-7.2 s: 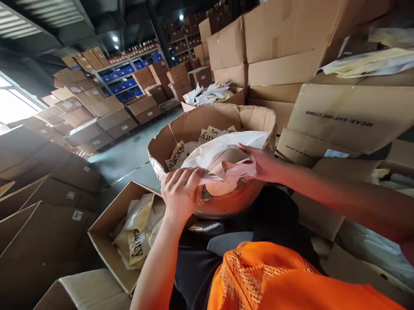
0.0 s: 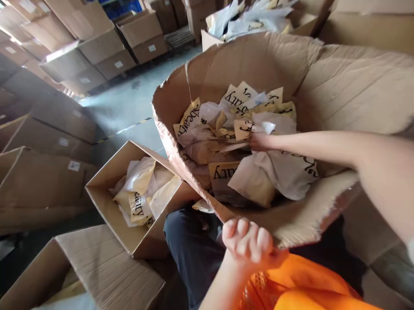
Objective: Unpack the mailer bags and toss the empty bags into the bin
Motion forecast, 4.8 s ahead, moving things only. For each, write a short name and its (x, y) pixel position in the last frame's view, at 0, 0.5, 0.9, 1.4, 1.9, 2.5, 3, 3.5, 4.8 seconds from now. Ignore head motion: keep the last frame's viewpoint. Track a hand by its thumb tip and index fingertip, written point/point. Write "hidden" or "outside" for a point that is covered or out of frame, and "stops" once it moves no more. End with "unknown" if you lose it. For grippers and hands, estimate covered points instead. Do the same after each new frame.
large worn cardboard box: (259, 142) (225, 163) (272, 140) (315, 136) stops
cream and white printed mailer bag: hidden (288, 62) (293, 193) (324, 247) (297, 247) (321, 279) (364, 291) (301, 225) hidden
small white mailer bag: hidden (327, 236) (325, 270) hidden hidden hidden hidden hidden (286, 229)
left hand: (278, 241)/(263, 247) (281, 245)/(260, 248) (257, 245)/(250, 256) outside outside outside unknown
right hand: (253, 132)/(260, 138) outside outside outside/(399, 196) (401, 196)/(383, 191) (372, 192)/(359, 187) (386, 199)/(363, 194) (371, 196)/(366, 209) (367, 190)/(356, 189)

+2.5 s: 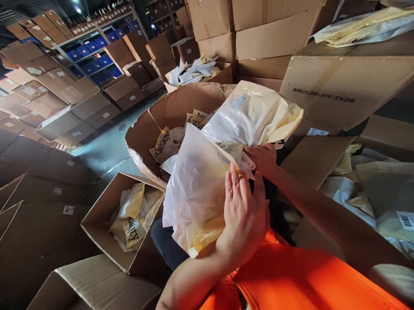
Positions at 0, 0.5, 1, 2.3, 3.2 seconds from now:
cream and white printed mailer bag: (197, 189) (205, 184) (199, 175) hidden hidden
left hand: (262, 198)/(257, 170) (272, 192)/(270, 192) (231, 191)/(242, 172) unknown
right hand: (242, 153)/(242, 153) (244, 154)/(243, 156) (245, 156)/(250, 164) (242, 153)/(243, 155) (236, 160)/(231, 157)

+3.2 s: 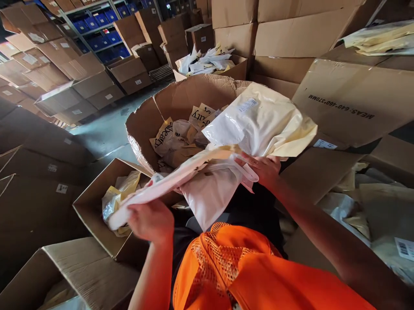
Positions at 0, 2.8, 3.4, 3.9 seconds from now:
small white mailer bag: (212, 191) (205, 186) (206, 186) (208, 181)

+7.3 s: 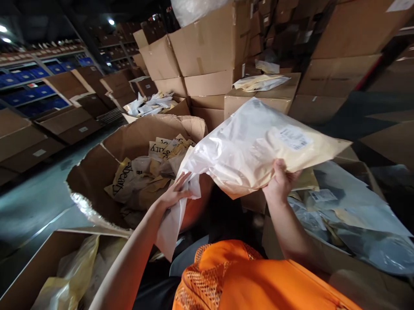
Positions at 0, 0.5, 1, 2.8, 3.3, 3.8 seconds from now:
frosted cream mailer bag with barcode: (189, 168) (196, 166) (204, 165) (237, 124) outside outside

